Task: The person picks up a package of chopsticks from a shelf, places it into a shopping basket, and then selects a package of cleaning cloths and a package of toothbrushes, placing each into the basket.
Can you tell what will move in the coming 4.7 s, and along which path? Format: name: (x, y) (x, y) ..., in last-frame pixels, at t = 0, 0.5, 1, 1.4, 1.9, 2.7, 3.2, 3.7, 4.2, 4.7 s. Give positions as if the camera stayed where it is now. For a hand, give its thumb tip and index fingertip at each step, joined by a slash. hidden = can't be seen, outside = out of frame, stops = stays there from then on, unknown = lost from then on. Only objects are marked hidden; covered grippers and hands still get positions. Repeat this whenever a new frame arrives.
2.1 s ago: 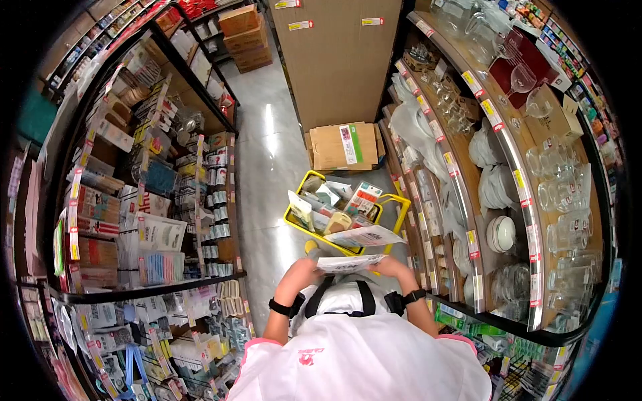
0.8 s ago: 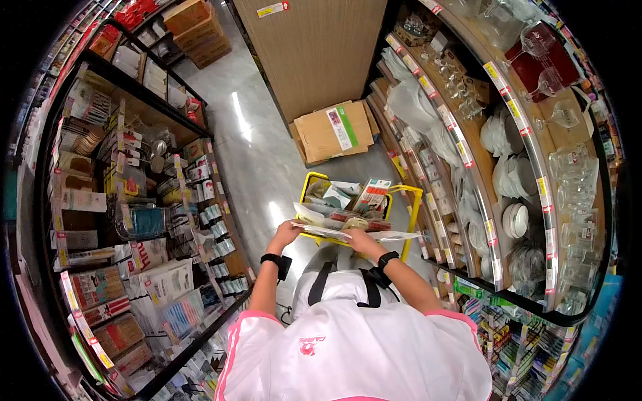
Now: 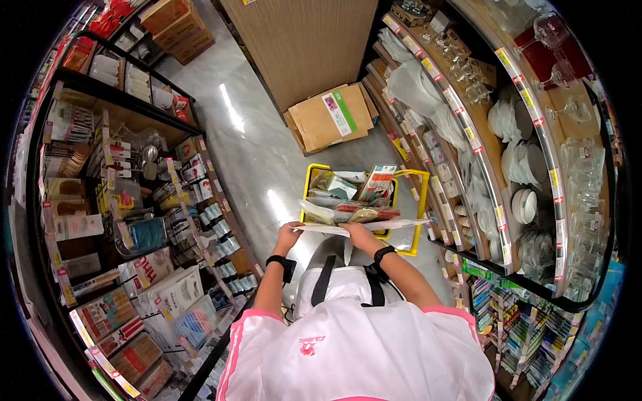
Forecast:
white cleaning cloth package with black lettering: (321, 230) (321, 231) (319, 231) (319, 228) (317, 226) (322, 215) (326, 199) (326, 204) stops
left hand: (302, 231)/(303, 225) (302, 230)/(304, 224) (301, 233)/(301, 228) (301, 229)/(301, 225) (302, 228)/(301, 225) (313, 219)/(311, 215) (330, 223)/(326, 215) (331, 272)/(325, 268) (368, 283)/(364, 279) (412, 293)/(410, 286)
right hand: (352, 235)/(341, 225) (351, 233)/(341, 224) (346, 233)/(337, 226) (347, 234)/(340, 226) (349, 233)/(347, 232) (380, 242)/(382, 242) (396, 271)/(397, 272) (409, 308)/(409, 308) (377, 359)/(376, 360) (358, 362)/(355, 363)

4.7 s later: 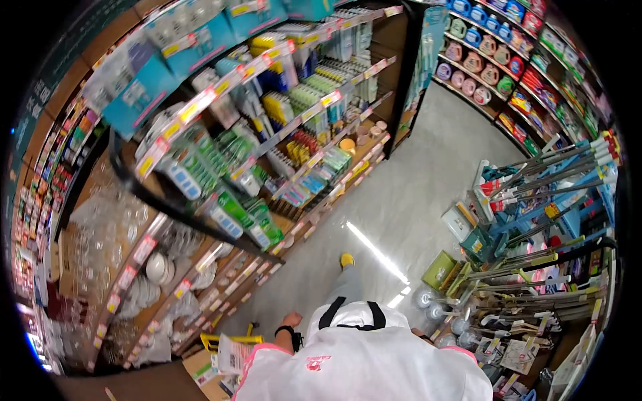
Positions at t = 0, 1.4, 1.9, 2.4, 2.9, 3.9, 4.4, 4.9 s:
left hand: (301, 319)/(298, 320) (344, 135)/(334, 130) (342, 113)/(327, 109) (350, 106)/(347, 112) (349, 106)/(345, 112) (355, 102)/(349, 104) (352, 124)/(346, 126) (374, 213)/(371, 219)
right hand: (405, 335)/(408, 335) (419, 170)/(421, 172) (351, 109)/(347, 108) (349, 100)/(351, 103) (348, 99)/(350, 104) (355, 92)/(353, 91) (372, 103)/(372, 104) (413, 147)/(415, 149)

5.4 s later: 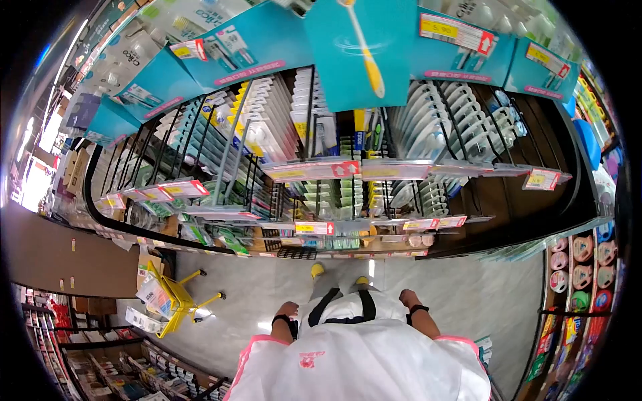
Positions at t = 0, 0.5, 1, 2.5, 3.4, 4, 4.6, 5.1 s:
left hand: (297, 308)/(300, 308) (288, 244)/(285, 241) (305, 237)/(310, 220) (304, 233)/(312, 224) (273, 274)/(268, 276) (302, 318)/(300, 320) (288, 356)/(292, 360) (261, 367)/(264, 366)
right hand: (401, 297)/(401, 299) (364, 257)/(365, 252) (330, 233)/(336, 218) (324, 233)/(330, 230) (376, 295)/(379, 299) (401, 270)/(406, 271) (348, 278)/(354, 277) (276, 282)/(278, 279)

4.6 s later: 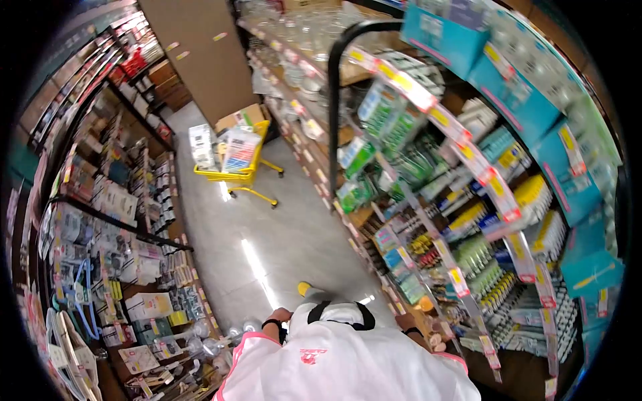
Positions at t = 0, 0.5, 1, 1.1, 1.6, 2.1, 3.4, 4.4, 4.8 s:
pink and blue striped cleaning cloth package: (240, 150) (240, 150) (240, 150) (240, 150) (240, 150) (246, 145) (233, 138) (181, 189) (166, 197)
left hand: (294, 316)/(290, 320) (258, 295)/(258, 297) (260, 276)/(259, 279) (259, 261)/(259, 264) (231, 181)/(234, 180) (229, 133)/(232, 131) (210, 111)/(208, 107) (168, 194)/(154, 198) (167, 208)/(166, 211)
right hand: (396, 317)/(399, 321) (357, 263)/(359, 263) (345, 219)/(348, 221) (333, 204)/(335, 206) (279, 154)/(280, 156) (251, 140)/(253, 139) (242, 139)/(235, 133) (183, 168)/(181, 168) (165, 176)/(163, 178)

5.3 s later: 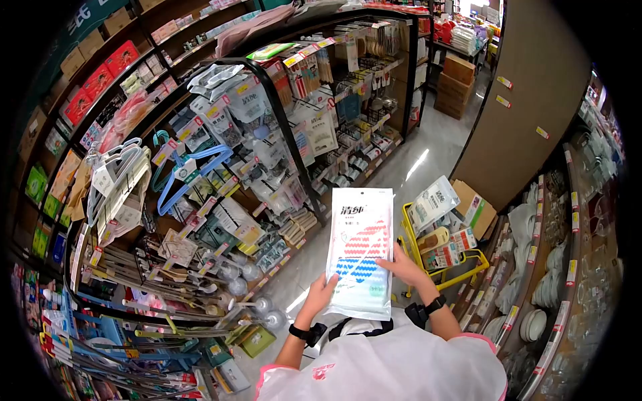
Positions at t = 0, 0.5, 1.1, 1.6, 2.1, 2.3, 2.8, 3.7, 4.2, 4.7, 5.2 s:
pink and blue striped cleaning cloth package: (360, 254) (356, 232) (365, 185) (367, 161) (333, 134) (331, 146) (321, 152) (323, 154) (324, 155) (318, 150) (318, 149)
left hand: (336, 278)/(337, 274) (344, 270)/(338, 263) (357, 205)/(350, 204) (363, 180)/(354, 177) (332, 153)/(329, 154) (326, 155)/(322, 155) (318, 150)/(318, 156) (315, 148)/(314, 151) (311, 147)/(308, 152) (312, 153)/(303, 165) (307, 152)/(305, 156)
right hand: (377, 261)/(382, 242) (380, 248)/(379, 233) (384, 186)/(382, 180) (386, 168)/(384, 160) (355, 138)/(353, 132) (351, 148)/(347, 142) (338, 152)/(334, 150) (332, 148)/(329, 150) (336, 155)/(333, 157) (327, 139)/(322, 140) (321, 138)/(320, 141)

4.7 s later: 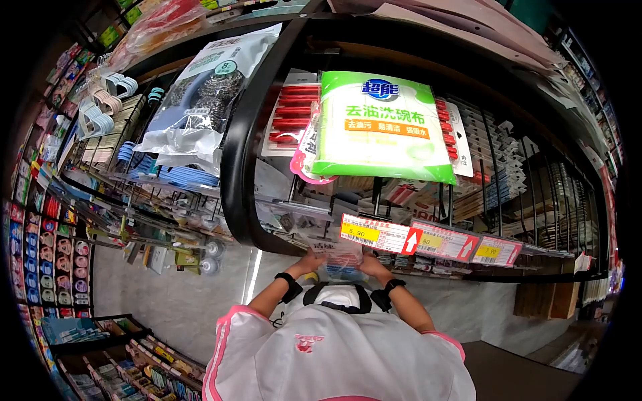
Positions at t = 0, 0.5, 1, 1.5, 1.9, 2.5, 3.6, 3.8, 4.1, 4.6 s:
pink and blue striped cleaning cloth package: (339, 259) (337, 261) (337, 251) (338, 240) (338, 230) (330, 222) (338, 229) (338, 229) hidden hidden
left hand: (327, 257)/(314, 245) (325, 247)/(324, 243) (326, 245)/(325, 232) (338, 251)/(331, 243) (341, 254)/(341, 240) (340, 236)/(347, 226) (334, 322)/(339, 319) (353, 313)/(358, 310) (370, 353)/(374, 349) (362, 389)/(364, 393)
right hand: (354, 268)/(356, 255) (348, 262)/(351, 256) (364, 262)/(369, 261) (347, 350)/(349, 353) (310, 362)/(310, 364) (281, 382)/(280, 382) (267, 384)/(265, 382) (302, 400)/(300, 399) outside (334, 400)/(333, 398)

